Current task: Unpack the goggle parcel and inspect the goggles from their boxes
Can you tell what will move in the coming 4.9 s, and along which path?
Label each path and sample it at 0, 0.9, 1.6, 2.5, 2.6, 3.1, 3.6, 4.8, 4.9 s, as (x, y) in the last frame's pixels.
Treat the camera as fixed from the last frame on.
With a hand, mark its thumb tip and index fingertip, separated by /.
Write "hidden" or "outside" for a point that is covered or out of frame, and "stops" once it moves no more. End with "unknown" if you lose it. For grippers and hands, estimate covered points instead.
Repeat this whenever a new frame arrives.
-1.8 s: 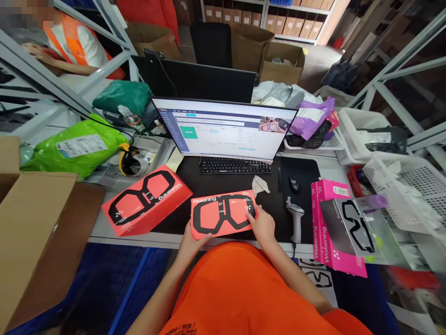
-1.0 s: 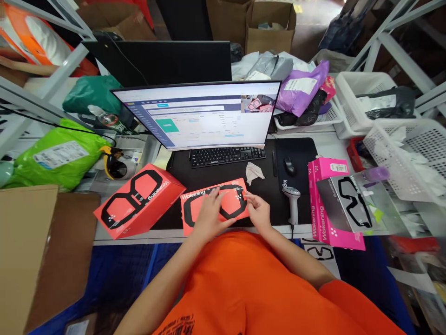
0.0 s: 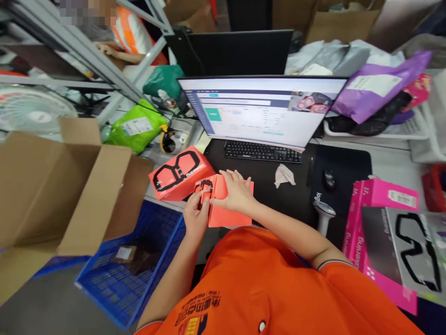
coral goggle box with printed goggles: (217, 200) (197, 201) (196, 200) (191, 220) (190, 220) (200, 226) (196, 231) (220, 224) (222, 224)
coral inner box tray: hidden hidden hidden (189, 211) (189, 211) (220, 226) (215, 227) (239, 221) (240, 223)
left hand: (208, 197)/(210, 192) (169, 197)/(176, 195) (176, 196)/(174, 184) (176, 165)/(179, 174) (178, 164)/(181, 173) (195, 180)/(204, 189) (184, 192)/(191, 203) unknown
right hand: (210, 200)/(219, 173) (258, 171)/(258, 175) (214, 208)/(209, 190) (204, 270)/(203, 259) (203, 265)/(201, 258) (210, 213)/(213, 202) (204, 237)/(210, 209) (224, 227)/(235, 207) (224, 228)/(236, 208)

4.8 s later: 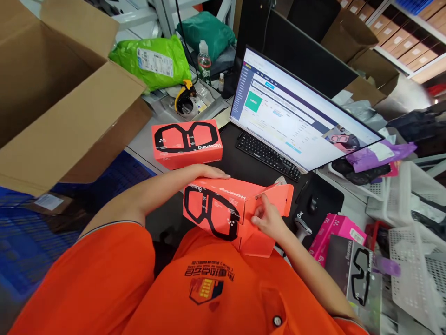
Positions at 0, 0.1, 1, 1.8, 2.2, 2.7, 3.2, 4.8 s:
coral goggle box with printed goggles: (223, 211) (223, 211) (212, 202) (223, 196) (221, 197) (223, 201) (219, 203) (202, 188)
coral inner box tray: (255, 216) (255, 218) (286, 210) (267, 208) (267, 207) (267, 210) (270, 206) (281, 192)
coral folded cardboard cover: hidden hidden (284, 197) (264, 206) (264, 206) (264, 208) (268, 205) (282, 188)
right hand: (244, 217)/(253, 201) (245, 217)/(254, 202) (310, 226)/(302, 199) (280, 229)/(275, 211) (286, 205)/(286, 193) (277, 202)/(272, 193) (286, 200)/(276, 193) (307, 188)/(305, 178)

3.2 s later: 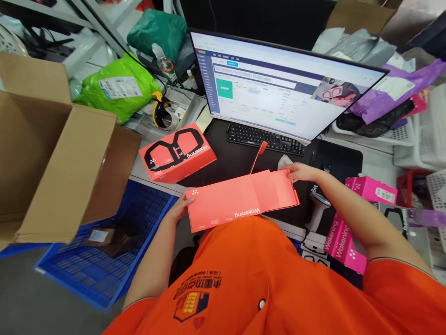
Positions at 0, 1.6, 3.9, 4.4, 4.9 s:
coral goggle box with printed goggles: (223, 202) (183, 202) (220, 214) (211, 201) (201, 193)
coral inner box tray: (276, 190) (285, 172) (289, 176) stops
coral folded cardboard cover: (275, 189) (285, 167) (289, 171) stops
left hand: (196, 198)/(196, 191) (178, 222)/(122, 181) (275, 246)/(284, 216) (242, 211)/(238, 183) (226, 195)/(217, 178)
right hand: (289, 181)/(278, 176) (310, 161)/(306, 150) unknown

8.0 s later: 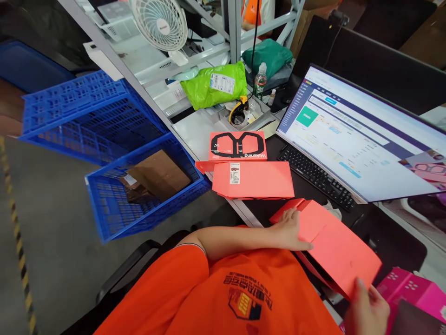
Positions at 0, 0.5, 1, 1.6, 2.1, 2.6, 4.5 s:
coral inner box tray: (314, 253) (314, 253) (314, 253) (314, 253) (327, 243) (319, 239) (297, 209)
coral folded cardboard cover: (336, 246) (375, 252) (340, 205) (344, 193) (332, 197) stops
black zippered goggle case: hidden (318, 241) (318, 241) (318, 241) (318, 241) (316, 237) (338, 273)
left hand: (314, 251)/(301, 212) (327, 269)/(324, 208) (314, 203)/(313, 182) (307, 202)/(312, 190) (294, 228)/(300, 221) (293, 229)/(300, 220) (338, 261)/(347, 213)

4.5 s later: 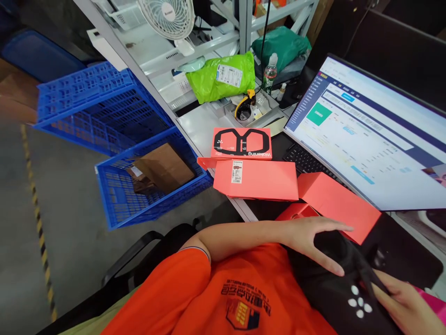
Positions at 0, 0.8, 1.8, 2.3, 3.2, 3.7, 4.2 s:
black zippered goggle case: (341, 288) (327, 277) (337, 270) (360, 254) (358, 262) (361, 278) (344, 267)
left hand: (343, 279)/(358, 226) (320, 262)/(329, 231) (329, 244)/(324, 224) (313, 204)/(309, 211) (315, 229)/(318, 220) (323, 240)/(326, 231) (324, 238)/(329, 225)
right hand: (370, 284)/(362, 278) (339, 256)/(335, 247) (324, 303)/(324, 288) (356, 305)/(348, 296) outside/(434, 285) (407, 244)/(397, 245) (397, 308)/(394, 313)

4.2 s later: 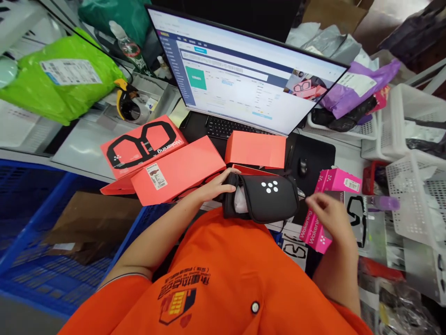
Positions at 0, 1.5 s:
black zippered goggle case: (261, 197) (269, 192)
left hand: (236, 188)/(242, 174) (244, 186)/(249, 171)
right hand: (301, 197)/(303, 200) (268, 188)/(266, 179)

